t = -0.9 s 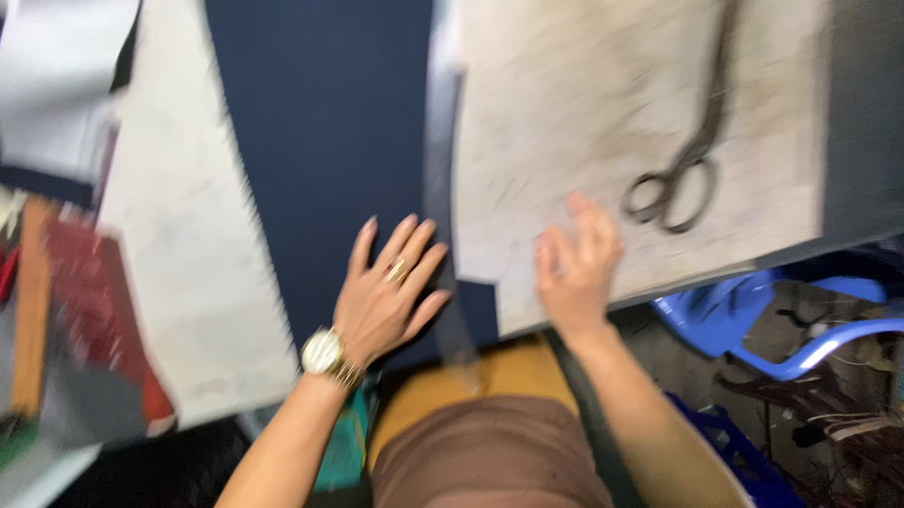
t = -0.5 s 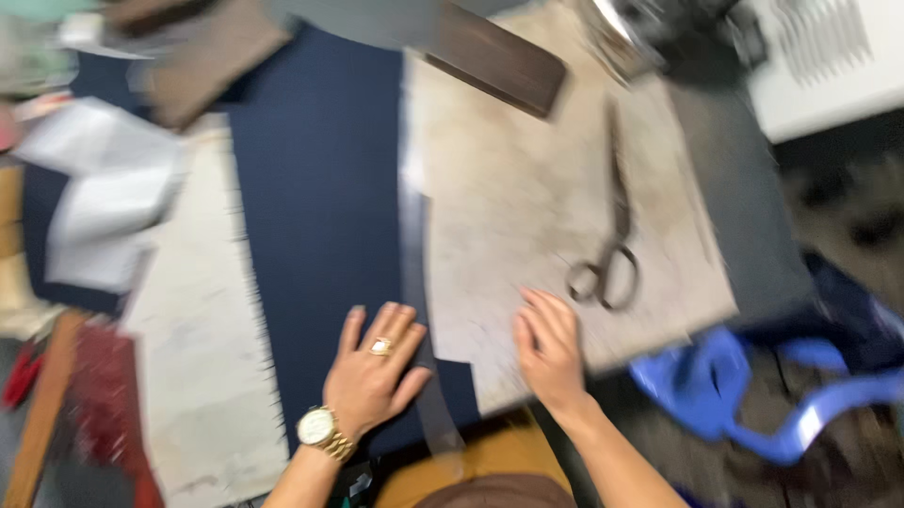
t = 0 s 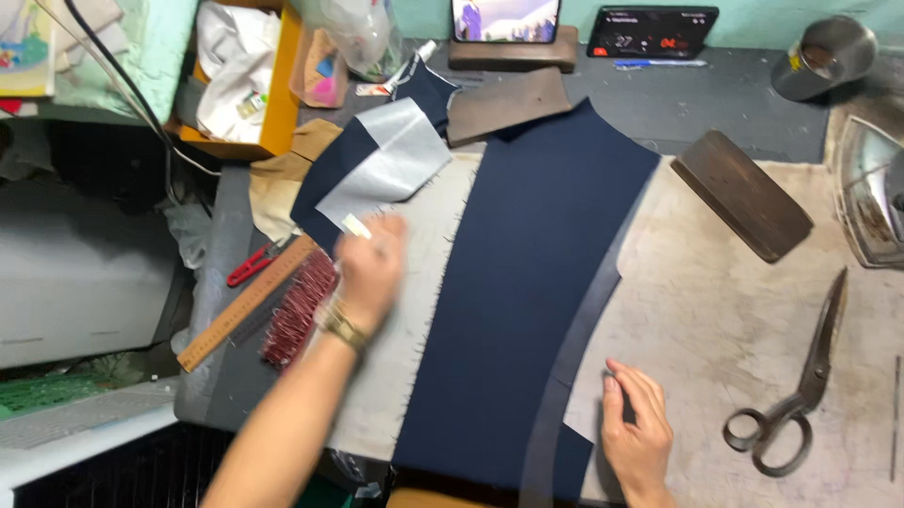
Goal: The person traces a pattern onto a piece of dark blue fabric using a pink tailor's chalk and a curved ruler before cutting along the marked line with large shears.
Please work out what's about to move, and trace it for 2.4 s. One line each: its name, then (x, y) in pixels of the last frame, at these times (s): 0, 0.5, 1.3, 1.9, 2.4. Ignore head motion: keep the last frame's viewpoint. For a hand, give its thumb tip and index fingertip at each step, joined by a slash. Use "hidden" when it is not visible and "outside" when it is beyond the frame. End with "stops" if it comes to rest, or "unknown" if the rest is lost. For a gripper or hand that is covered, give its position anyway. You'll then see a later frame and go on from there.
pink tailor's chalk: (323, 71) (332, 82) (553, 414) (652, 483) (641, 457)
left hand: (389, 225)/(394, 238) (323, 93)/(321, 46) (540, 410)/(542, 407) (557, 428)/(574, 379) (558, 428)/(576, 379)
right hand: (611, 382)/(607, 374) (608, 405)/(611, 400) (540, 449)/(555, 425) (627, 482)/(634, 473) (620, 460)/(624, 451)

